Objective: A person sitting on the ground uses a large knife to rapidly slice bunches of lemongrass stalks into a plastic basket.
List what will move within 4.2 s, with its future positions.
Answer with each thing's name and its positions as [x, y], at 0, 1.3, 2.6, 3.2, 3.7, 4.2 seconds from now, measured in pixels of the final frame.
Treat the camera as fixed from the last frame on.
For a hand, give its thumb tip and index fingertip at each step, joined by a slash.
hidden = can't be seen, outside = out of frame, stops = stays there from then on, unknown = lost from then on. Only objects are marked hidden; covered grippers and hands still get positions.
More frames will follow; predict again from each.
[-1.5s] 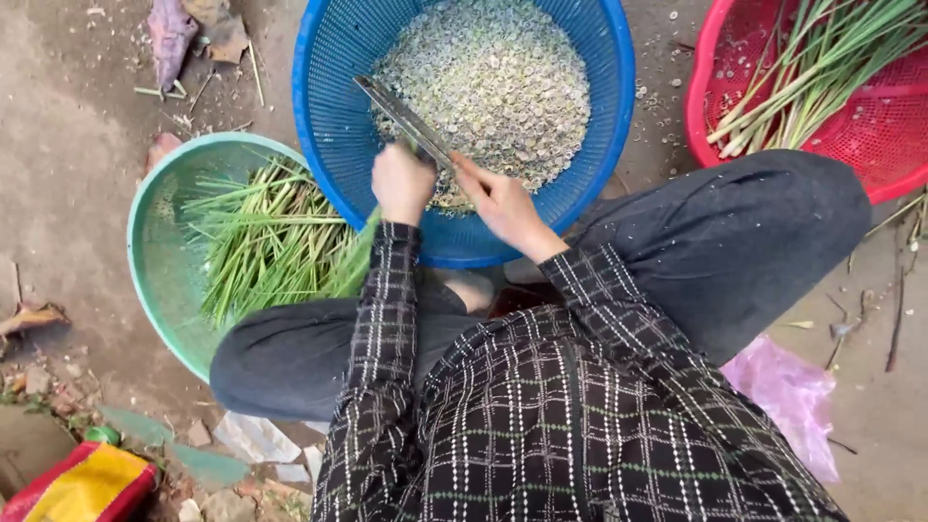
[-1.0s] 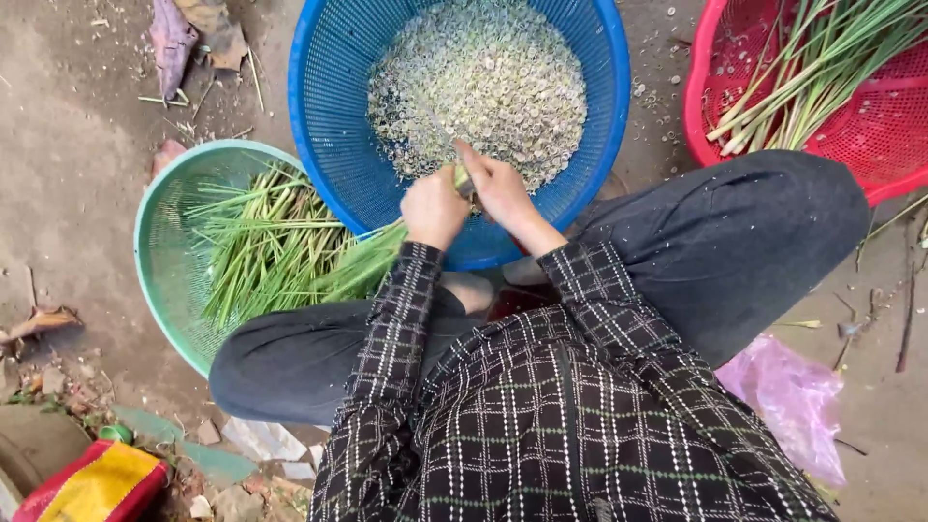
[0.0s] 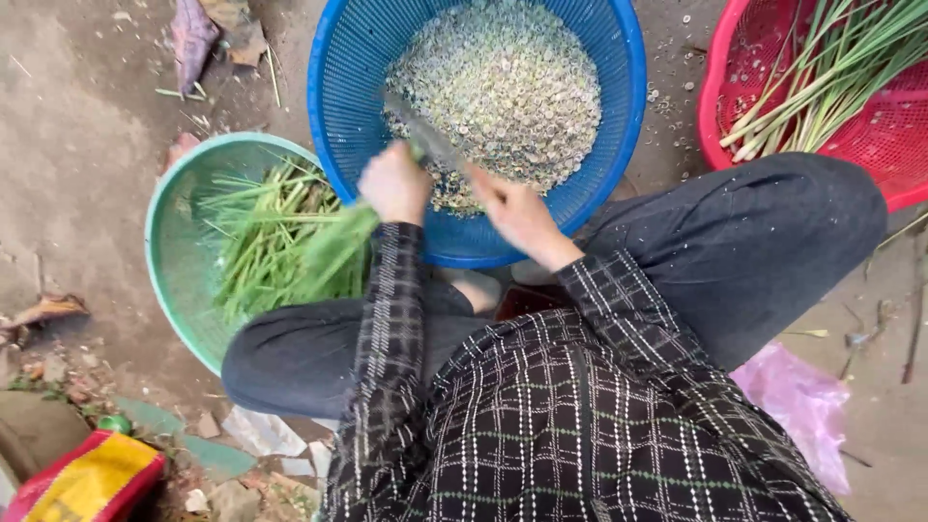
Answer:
large knife with orange handle: [435, 142] [453, 84] [419, 149] [443, 119] [475, 133] [439, 131]
bunch of lemongrass stalks: [362, 218] [398, 232] [379, 213] [409, 234] [410, 239] [374, 221]
left hand: [409, 164]/[411, 163] [479, 195]/[461, 176] [405, 154]/[402, 152] [443, 177]/[442, 171] [458, 196]/[459, 181] [421, 171]/[417, 157]
right hand: [467, 179]/[463, 173] [464, 166]/[475, 112] [466, 200]/[457, 174] [471, 163]/[466, 152] [481, 143]/[472, 151] [473, 178]/[468, 174]

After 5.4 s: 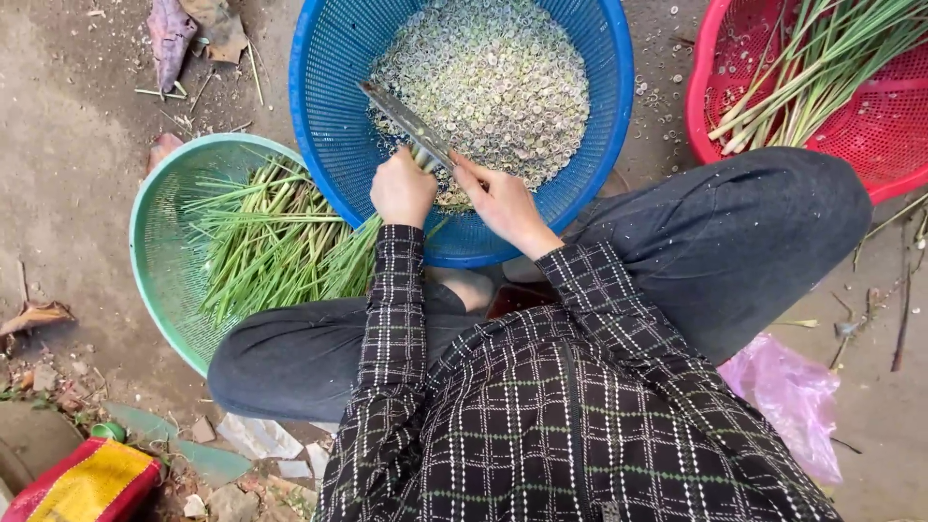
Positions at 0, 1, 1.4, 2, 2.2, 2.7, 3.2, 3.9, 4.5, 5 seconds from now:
large knife with orange handle: [418, 133] [413, 128] [445, 102] [421, 127] [476, 85] [478, 142] [478, 142] [478, 142] [486, 131] [465, 131]
bunch of lemongrass stalks: [377, 222] [391, 220] [406, 218] [397, 215] [408, 237] [347, 186] [193, 402] [336, 302] [302, 216] [309, 214]
single lemongrass stalk: hidden hidden hidden hidden hidden [434, 223] [439, 107] [351, 287] hidden hidden
left hand: [417, 176]/[416, 166] [437, 171]/[433, 173] [447, 175]/[443, 172] [441, 168]/[433, 166] [453, 191]/[454, 176] [368, 139]/[367, 123] [173, 346]/[144, 348] [268, 261]/[282, 226] [333, 160]/[306, 143] [357, 164]/[352, 141]
right hand: [453, 169]/[449, 160] [455, 169]/[447, 163] [468, 154]/[466, 150] [460, 165]/[456, 154] [482, 125]/[483, 123] [477, 193]/[451, 181] [434, 128]/[421, 119] [358, 300]/[348, 311] [488, 165]/[495, 110] [489, 175]/[483, 151]

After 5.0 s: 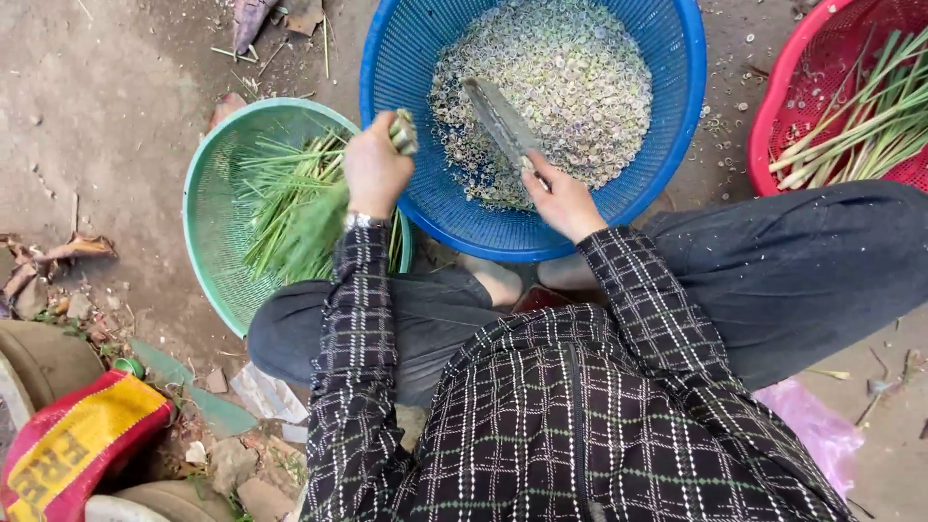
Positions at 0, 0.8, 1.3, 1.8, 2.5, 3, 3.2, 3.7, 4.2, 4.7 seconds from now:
large knife with orange handle: [512, 133] [462, 140] [490, 152] [440, 150] [490, 99] [504, 98] [504, 104] [481, 117] [454, 123] [449, 124]
bunch of lemongrass stalks: [348, 191] [394, 227] [402, 233] [391, 231] [423, 241] [424, 231] [405, 207] [424, 228] stops
left hand: [402, 150]/[402, 127] [443, 185]/[444, 174] [451, 190]/[452, 177] [438, 190]/[440, 178] [500, 205]/[481, 183] [480, 190]/[475, 165] [451, 164]/[446, 148] [475, 176]/[466, 174] [471, 179]/[467, 179] [479, 188]/[473, 184]
right hand: [529, 180]/[527, 156] [493, 190]/[487, 179] [502, 168]/[498, 176] [484, 188]/[478, 181] [491, 175]/[503, 121] [504, 152]/[514, 118] [520, 168]/[513, 150] [506, 178]/[497, 156] [492, 180]/[490, 161] [489, 168]/[487, 158]

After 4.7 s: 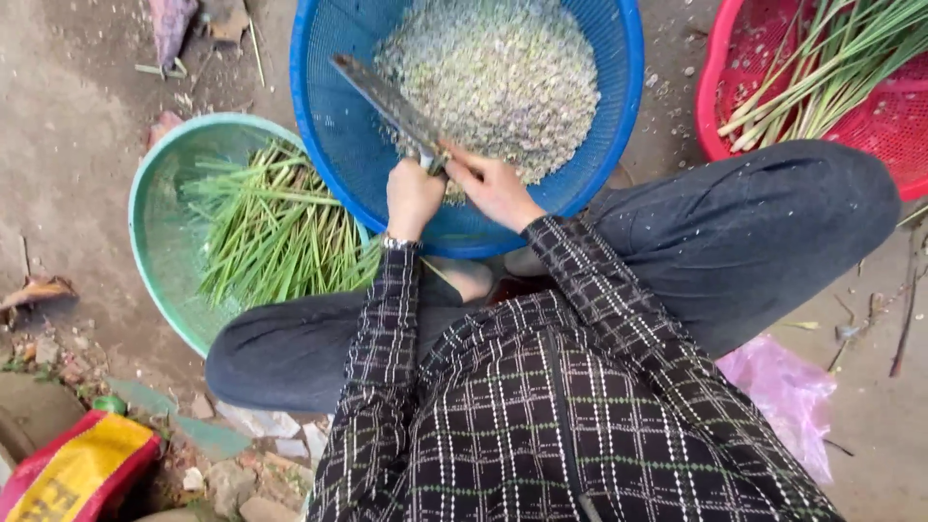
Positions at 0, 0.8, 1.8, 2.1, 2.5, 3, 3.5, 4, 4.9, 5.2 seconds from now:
large knife with orange handle: [402, 116] [412, 133] [420, 120] [418, 135] [455, 73] [458, 67] [462, 70] [408, 115] [407, 106] [435, 107]
bunch of lemongrass stalks: [392, 220] [360, 217] [393, 231] [366, 219] [386, 210] [410, 228] [427, 220] [351, 202] [384, 213] [383, 214]
left hand: [444, 179]/[439, 175] [410, 172]/[411, 164] [433, 183]/[432, 172] [417, 172]/[413, 162] [442, 169]/[441, 151] [472, 171]/[462, 145] [474, 193]/[479, 187] [401, 148]/[398, 139] [426, 153]/[424, 160] [423, 156]/[421, 156]
right hand: [448, 159]/[447, 147] [462, 183]/[454, 161] [463, 171]/[461, 162] [468, 172]/[458, 154] [488, 131]/[478, 118] [453, 159]/[479, 97] [456, 163]/[478, 91] [462, 176]/[453, 149] [458, 168]/[447, 158] [474, 164]/[464, 145]

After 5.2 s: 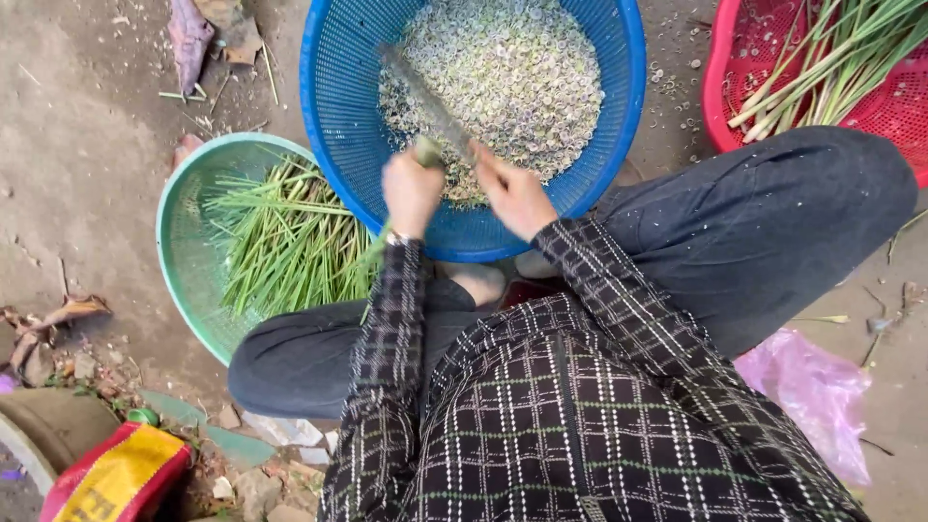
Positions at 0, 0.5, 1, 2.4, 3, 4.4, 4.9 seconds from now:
large knife with orange handle: [438, 110] [423, 113] [424, 119] [445, 117] [451, 93] [454, 59] [469, 56]
bunch of lemongrass stalks: [392, 218] [396, 227] [387, 216] [374, 206] [406, 222] [439, 212] [408, 224]
left hand: [429, 159]/[428, 159] [448, 177]/[445, 173] [441, 171]/[435, 161] [413, 154]/[411, 145] [446, 177]/[445, 166] [488, 183]/[475, 171] [476, 166]/[458, 157]
right hand: [477, 165]/[468, 147] [468, 156]/[458, 144] [467, 161]/[459, 146] [484, 167]/[471, 151] [477, 144]/[468, 155] [460, 167]/[483, 101] [472, 149]/[488, 100]

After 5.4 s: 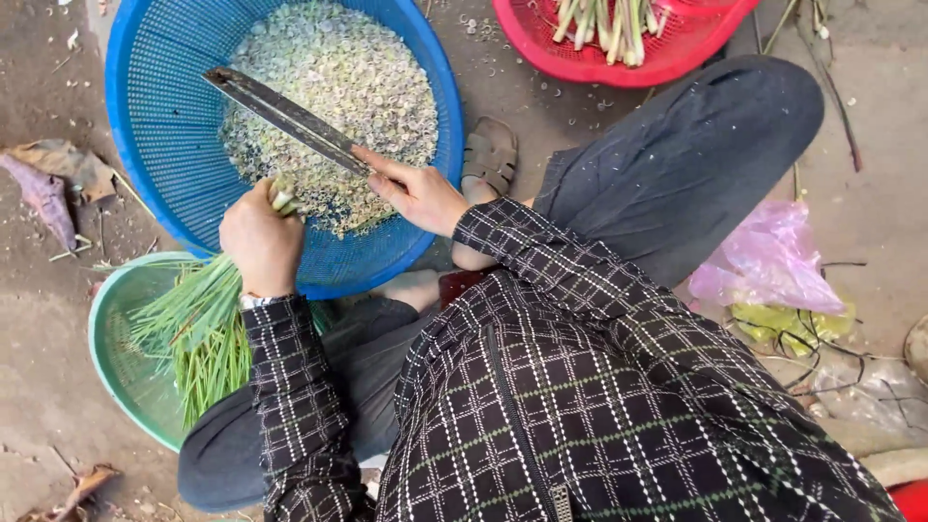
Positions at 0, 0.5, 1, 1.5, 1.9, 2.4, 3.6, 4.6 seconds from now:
large knife with orange handle: [302, 126] [319, 201] [315, 145] [302, 176] [316, 149] [311, 133] [320, 159] [326, 165]
bunch of lemongrass stalks: [232, 261] [316, 264] [341, 271] [341, 281] [349, 282] [350, 282] [331, 276] [327, 269]
left hand: [283, 204]/[281, 185] [329, 208]/[325, 205] [355, 218]/[353, 199] [356, 218]/[355, 212] [365, 225]/[359, 209] [395, 233]/[381, 218] [347, 221]/[342, 203] [345, 215]/[345, 201]
right hand: [371, 179]/[355, 149] [387, 216]/[365, 195] [370, 189]/[363, 183] [356, 204]/[349, 190] [368, 177]/[366, 180] [363, 196]/[345, 150] [373, 192]/[367, 183] [377, 197]/[380, 192]

